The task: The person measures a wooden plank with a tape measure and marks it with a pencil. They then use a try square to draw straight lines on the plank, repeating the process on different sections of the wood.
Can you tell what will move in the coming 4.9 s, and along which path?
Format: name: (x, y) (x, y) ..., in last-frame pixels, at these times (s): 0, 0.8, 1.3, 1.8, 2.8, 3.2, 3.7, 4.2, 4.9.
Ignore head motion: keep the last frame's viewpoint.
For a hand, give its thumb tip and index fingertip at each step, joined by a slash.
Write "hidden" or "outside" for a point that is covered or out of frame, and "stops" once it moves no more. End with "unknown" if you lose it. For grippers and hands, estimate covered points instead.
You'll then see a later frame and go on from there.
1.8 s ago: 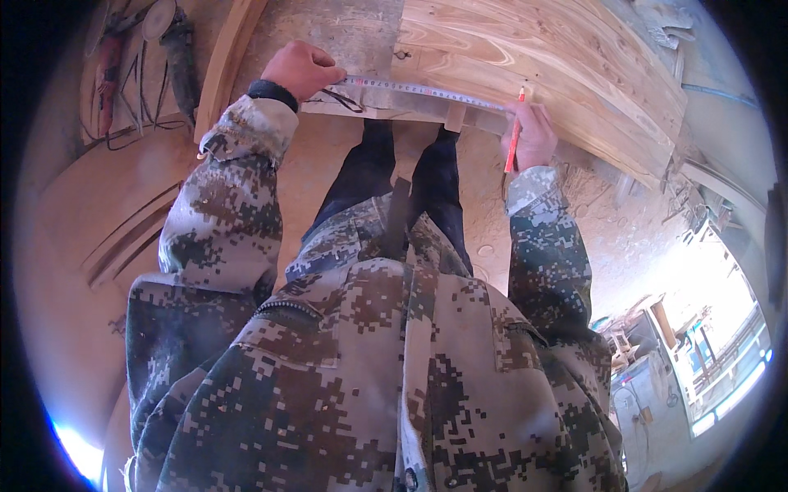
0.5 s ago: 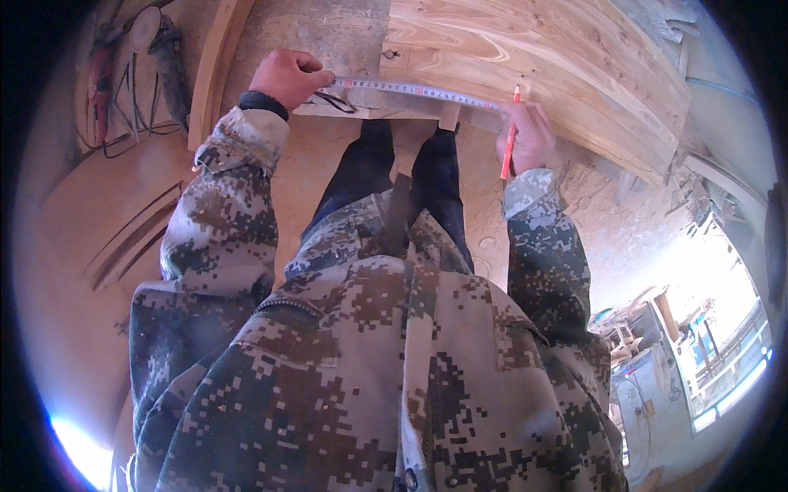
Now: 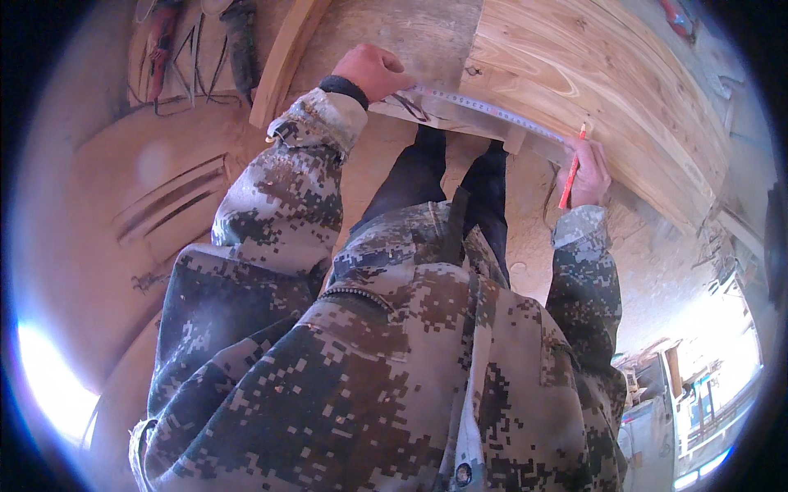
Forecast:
yellow tape measure: (394, 85) (358, 79) (365, 82) (366, 81) (440, 96) (439, 96) stops
left hand: (410, 81)/(396, 75) (375, 73)/(364, 69) (378, 73)/(368, 71) (380, 75)/(370, 71) (450, 88)/(442, 83) (456, 93)/(441, 83) (452, 93)/(440, 83) (452, 93)/(437, 81) (446, 93)/(438, 84)

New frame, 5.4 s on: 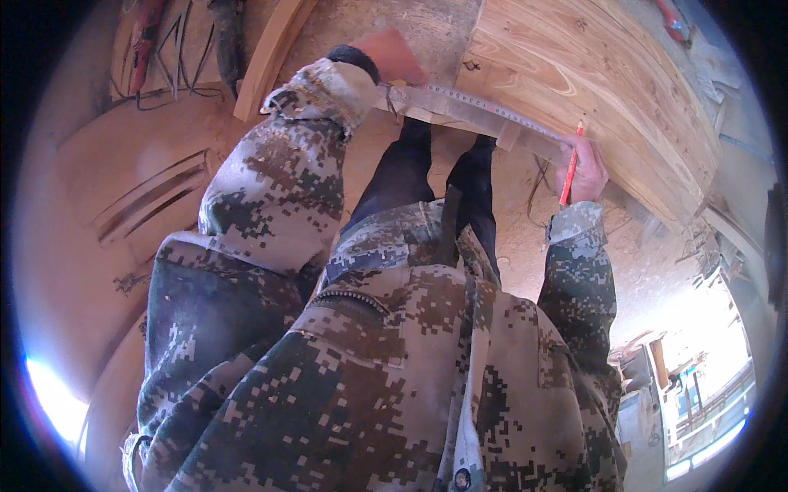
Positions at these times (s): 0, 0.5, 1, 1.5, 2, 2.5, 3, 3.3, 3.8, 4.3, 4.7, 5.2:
yellow tape measure: (398, 81) (362, 75) (359, 74) (362, 74) (377, 76) (425, 86) (418, 87) (413, 85) (409, 85) (405, 88) (402, 89) (411, 92)
red pencil: (571, 165) (574, 164) (575, 164) (575, 165) (575, 165) (574, 167) (571, 167) (572, 168) (572, 174) (572, 180) stops
left hand: (415, 77)/(403, 72) (377, 67)/(368, 67) (374, 68)/(366, 64) (376, 68)/(366, 65) (391, 72)/(381, 69) (442, 85)/(428, 78) (450, 88)/(437, 83) (448, 89)/(437, 84) (449, 91)/(436, 86) stops
right hand: (567, 146)/(567, 139) (569, 145)/(568, 137) (568, 144)/(568, 137) (569, 145)/(569, 139) (570, 147)/(570, 140) (570, 147)/(569, 141) (569, 150)/(568, 142) (569, 150)/(569, 143) (570, 153)/(570, 149) (570, 156)/(570, 153) (569, 160)/(571, 156) (570, 166)/(569, 154)

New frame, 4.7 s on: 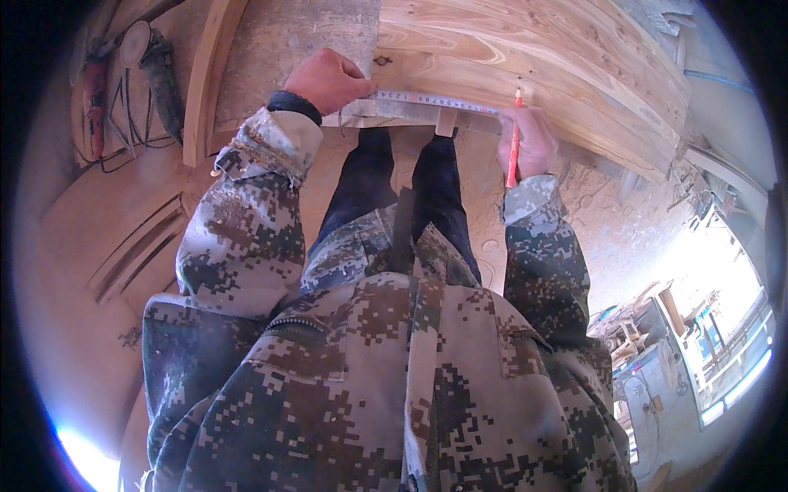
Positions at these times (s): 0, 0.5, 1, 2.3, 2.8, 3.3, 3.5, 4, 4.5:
yellow tape measure: (351, 90) (360, 90) (368, 91) hidden (450, 30) stops
red pencil: (515, 139) (517, 139) (520, 141) (508, 179) (526, 188) (570, 183) (574, 187) (575, 191) hidden
left hand: (369, 86)/(359, 84) (370, 87)/(355, 83) (371, 92)/(358, 87) (352, 31)/(339, 41) (243, 56)/(230, 56) (348, 54)/(319, 47) (487, 68)/(466, 43) (518, 92)/(520, 75) (495, 70)/(495, 63)
right hand: (507, 117)/(506, 113) (510, 124)/(504, 111) (512, 123)/(509, 115) (497, 162)/(493, 160) (518, 180)/(516, 183) (563, 171)/(561, 174) (570, 181)/(570, 177) (567, 185)/(568, 182) (574, 183)/(573, 182)

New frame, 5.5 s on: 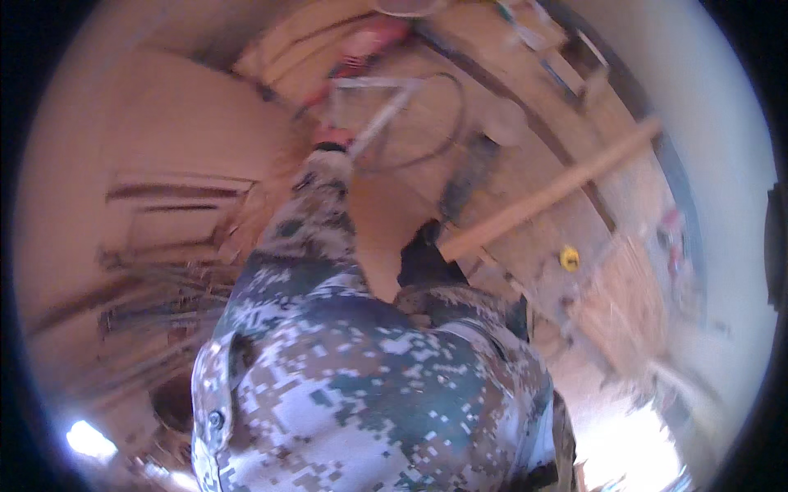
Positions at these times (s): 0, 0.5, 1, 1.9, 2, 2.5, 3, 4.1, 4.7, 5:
red pencil: hidden (541, 332) (557, 352) (627, 337) (629, 331) (644, 325) (662, 319) (640, 310) (638, 315) (640, 318)
metal triangular try square: (367, 108) (669, 173) (648, 274) (648, 295) (650, 293) (642, 288) (634, 309) (629, 316) stops
left hand: (347, 138)/(336, 128) (594, 178)/(604, 158) (588, 266)/(599, 264) (615, 317)/(614, 314) (621, 319)/(629, 311) (621, 310)/(626, 302) (616, 329)/(620, 322) (614, 341)/(615, 337) (614, 349)/(619, 343) (615, 351)/(620, 346)
right hand: (511, 363)/(510, 364) (536, 323)/(535, 322) (555, 341)/(553, 340) (622, 330)/(630, 326) (627, 323)/(634, 319) (641, 317)/(644, 310) (652, 312)/(649, 303) (633, 313)/(632, 310) (630, 319)/(628, 317) (631, 322)/(630, 321)

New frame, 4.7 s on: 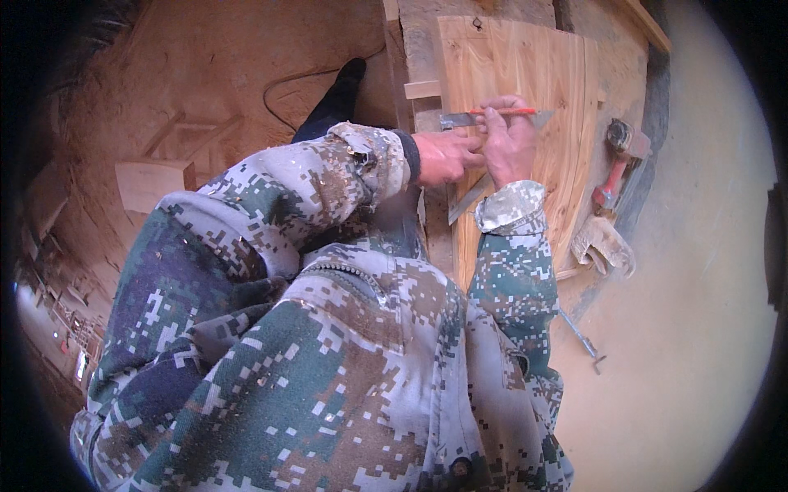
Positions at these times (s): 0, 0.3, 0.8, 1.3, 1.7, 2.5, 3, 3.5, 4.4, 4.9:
yellow tape measure: outside outside outside outside outside outside (495, 69) (477, 102) (398, 230) (433, 96)
red pencil: (505, 112) (509, 114) (494, 119) (517, 129) (554, 189) (476, 285) (451, 245) (417, 200) (425, 231) (471, 308)
metal triangular try square: (485, 149) (487, 151) (489, 156) (489, 162) (488, 171) (542, 270) stops
left hand: (442, 178)/(454, 176) (443, 181)/(454, 181) (443, 184)/(452, 183) (442, 197)/(452, 196) (448, 209)/(456, 205) outside (473, 50)/(470, 48) (468, 112)/(504, 104) (416, 258)/(423, 227) (441, 129)/(433, 110)
right hand: (489, 110)/(486, 106) (491, 113)/(489, 109) (487, 120)/(489, 115) (489, 127)/(492, 126) (541, 179)/(539, 171) (478, 279)/(473, 275) (447, 242)/(440, 228) (408, 198)/(405, 182) (412, 225)/(406, 222) (484, 292)/(482, 292)

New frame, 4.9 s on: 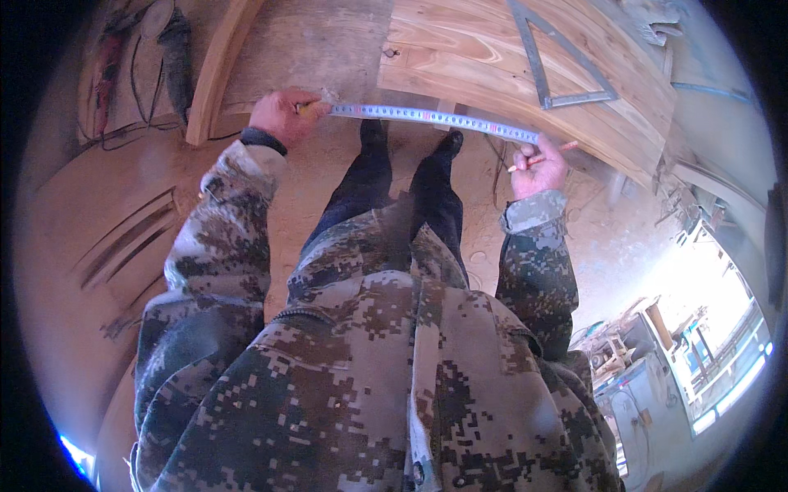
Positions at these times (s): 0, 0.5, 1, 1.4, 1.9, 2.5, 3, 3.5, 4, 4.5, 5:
yellow tape measure: (299, 111) (301, 86) (298, 89) (298, 88) (302, 88) (307, 90) (311, 89) (325, 88) (329, 88) (314, 84) (299, 86)
red pencil: (543, 156) (505, 131) (503, 135) (504, 138) (506, 140) (509, 143) (511, 144) (512, 145) (513, 146) (506, 145) (492, 127)
left hand: (328, 108)/(321, 103) (328, 87)/(320, 84) (324, 89)/(317, 85) (326, 88)/(318, 83) (328, 89)/(320, 85) (332, 90)/(323, 85) (336, 90)/(326, 90) (345, 89)/(329, 91) (350, 86)/(328, 85) (339, 88)/(320, 89) (325, 85)/(317, 82)
right hand: (537, 132)/(539, 133) (496, 110)/(491, 119) (488, 111)/(486, 122) (488, 113)/(485, 124) (491, 115)/(487, 127) (495, 118)/(492, 129) (494, 117)/(492, 129) (497, 119)/(493, 128) (499, 120)/(497, 130) (493, 115)/(490, 127) (473, 101)/(471, 113)

